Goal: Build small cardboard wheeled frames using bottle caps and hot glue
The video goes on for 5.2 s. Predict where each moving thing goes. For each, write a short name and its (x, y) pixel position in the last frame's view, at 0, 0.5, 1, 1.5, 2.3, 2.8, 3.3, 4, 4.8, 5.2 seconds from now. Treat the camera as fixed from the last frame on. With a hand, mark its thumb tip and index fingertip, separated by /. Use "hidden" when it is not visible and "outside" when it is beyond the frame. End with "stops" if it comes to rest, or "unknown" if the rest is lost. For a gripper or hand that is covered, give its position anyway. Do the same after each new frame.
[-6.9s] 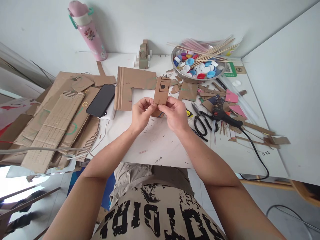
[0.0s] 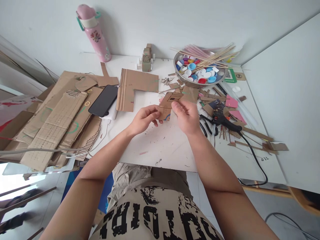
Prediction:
printed cardboard strip: (169, 105) (171, 100) (167, 105) (166, 105) stops
left hand: (163, 111)/(162, 115) (157, 113)/(156, 103) (152, 119)/(157, 103) (152, 119)/(158, 105) (154, 119)/(159, 112) (159, 118)/(158, 111) (159, 116)/(157, 113) (160, 116)/(156, 118) (159, 117)/(156, 116) (157, 118)/(158, 113)
right hand: (168, 102)/(157, 104) (167, 99)/(167, 105) (161, 105)/(163, 109) (162, 106)/(160, 109) (160, 108)/(157, 110) (156, 107)/(154, 106) (153, 109)/(153, 106) (156, 105)/(155, 107) stops

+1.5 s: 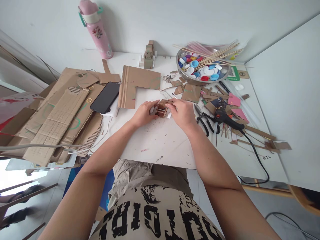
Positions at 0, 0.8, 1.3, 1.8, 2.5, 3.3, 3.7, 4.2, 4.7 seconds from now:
left hand: (154, 117)/(160, 103) (156, 116)/(161, 110) (161, 115)/(160, 109) (161, 113)/(159, 111) (162, 114)/(157, 115) (161, 115)/(157, 114) (158, 116)/(160, 111) (159, 108)/(160, 102) (158, 101)/(158, 103)
right hand: (163, 103)/(162, 107) (162, 106)/(159, 108) (157, 104)/(156, 103) (154, 106)/(155, 103) (158, 102)/(157, 104) (158, 104)/(157, 103) (157, 104)/(158, 103) (156, 103)/(156, 104) (159, 102)/(157, 101)

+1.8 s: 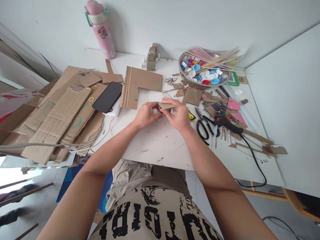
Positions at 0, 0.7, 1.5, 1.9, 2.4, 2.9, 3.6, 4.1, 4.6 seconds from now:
printed cardboard strip: (166, 106) (168, 105) (168, 105) (168, 105) (166, 105) (164, 105) (157, 109) (165, 127) (166, 126)
left hand: (162, 115)/(160, 112) (164, 115)/(159, 116) (163, 116)/(159, 115) (160, 117)/(161, 112) (161, 109)/(162, 103) (160, 103)/(159, 105) (159, 103)/(154, 106) (163, 122)/(161, 124) (164, 122)/(162, 123)
right hand: (157, 107)/(157, 104) (162, 104)/(159, 105) (161, 105)/(160, 104) (159, 105)/(160, 105) (158, 105)/(159, 105) (161, 104)/(159, 102) (181, 93)/(167, 91) (185, 93)/(169, 91) (184, 93)/(173, 95)

